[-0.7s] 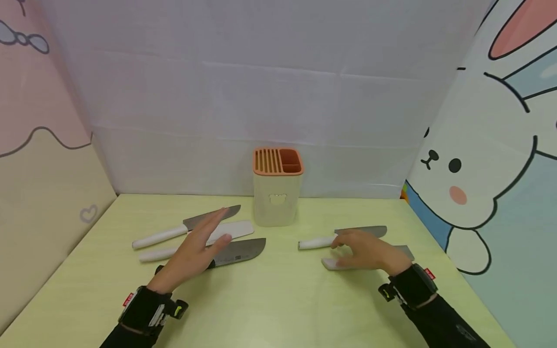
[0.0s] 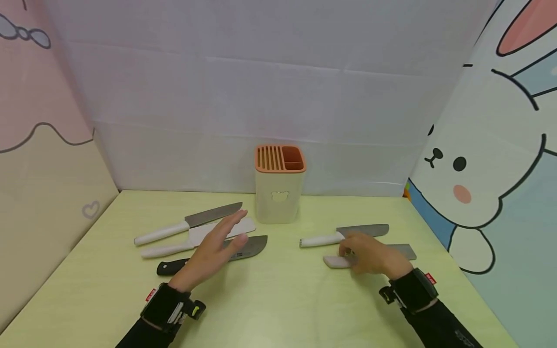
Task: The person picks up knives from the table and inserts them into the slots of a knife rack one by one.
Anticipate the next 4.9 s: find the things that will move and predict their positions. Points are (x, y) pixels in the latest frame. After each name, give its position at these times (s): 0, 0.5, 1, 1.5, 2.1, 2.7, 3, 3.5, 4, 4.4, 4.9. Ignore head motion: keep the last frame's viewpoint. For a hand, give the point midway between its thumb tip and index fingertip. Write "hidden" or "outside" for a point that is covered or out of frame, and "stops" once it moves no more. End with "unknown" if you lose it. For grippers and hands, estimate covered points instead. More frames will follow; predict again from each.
cleaver with pale pinkish-white handle: (370, 257) (370, 257) (359, 255) (345, 254) (323, 241) (315, 225) (307, 218) (300, 213) (297, 216) stops
left hand: (244, 226) (244, 225) (245, 226) (246, 226) (254, 225) (257, 220) (259, 219) (257, 218) (256, 217) (259, 212) (276, 191)
right hand: (348, 263) (350, 262) (339, 260) (323, 254) (313, 237) (303, 216) (300, 206) (302, 197) (297, 200) stops

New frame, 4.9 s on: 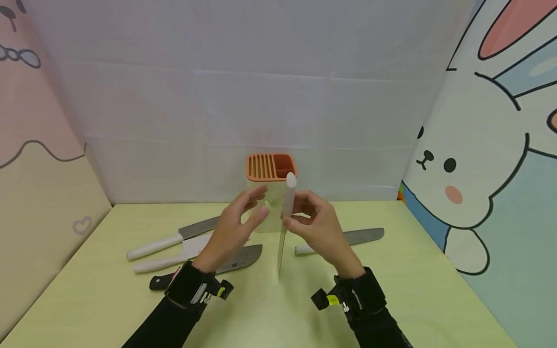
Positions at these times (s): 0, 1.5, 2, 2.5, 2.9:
cleaver with pale pinkish-white handle: (285, 225) (283, 219) (280, 215) (278, 202) (278, 181)
left hand: (265, 198) (290, 184) (286, 180) (283, 163) (284, 138)
right hand: (284, 209) (281, 207) (280, 210) (288, 215) (299, 223)

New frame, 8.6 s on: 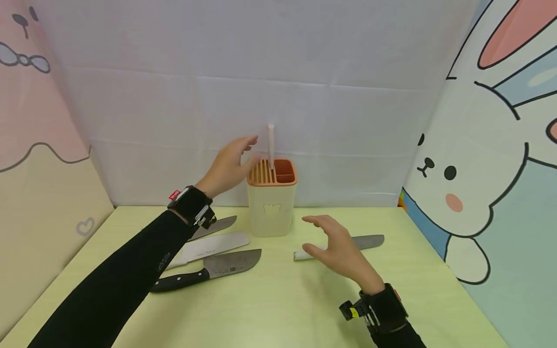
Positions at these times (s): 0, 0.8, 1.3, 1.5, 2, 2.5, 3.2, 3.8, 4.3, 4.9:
left hand: (258, 147) (244, 206) (240, 228) (240, 232) (244, 238) (250, 245) stops
right hand: (303, 233) (307, 230) (312, 235) (312, 237) (312, 241) (317, 244) (317, 248) (315, 251) (314, 253) (307, 250)

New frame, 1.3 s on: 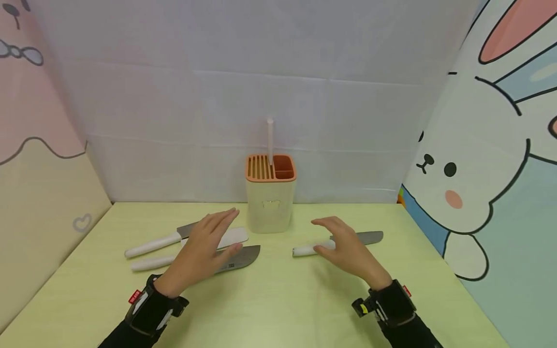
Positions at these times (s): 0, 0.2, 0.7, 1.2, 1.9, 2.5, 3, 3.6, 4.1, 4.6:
steel knife with round white handle: (338, 244) (338, 244) (338, 244) (338, 244) (338, 244) (338, 245) (336, 246) (331, 248) (314, 243) (305, 231)
left hand: (238, 230) (239, 234) (243, 240) (249, 247) stops
right hand: (312, 235) (312, 237) (312, 241) (317, 244) (316, 248) (315, 250) (314, 252) (307, 250) (294, 243) (287, 226)

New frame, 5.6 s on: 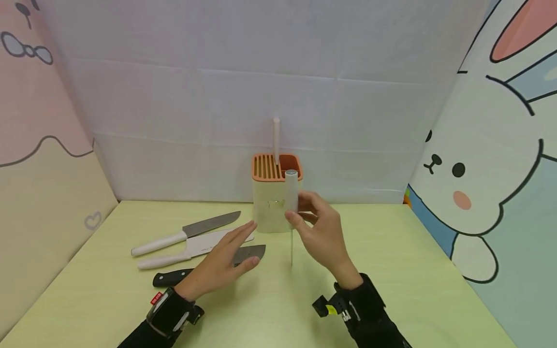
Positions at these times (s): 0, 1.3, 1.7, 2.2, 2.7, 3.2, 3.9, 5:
steel knife with round white handle: (292, 220) (290, 223) (291, 224) (291, 224) (289, 221) (289, 221) (294, 211) (288, 160)

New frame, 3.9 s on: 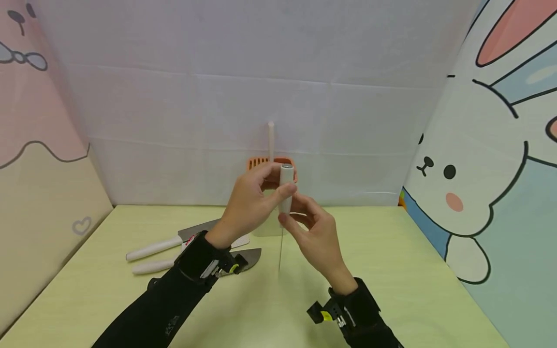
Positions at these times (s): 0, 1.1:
steel knife with round white handle: (284, 219) (276, 170)
left hand: (292, 183) (285, 114)
right hand: (282, 207) (303, 216)

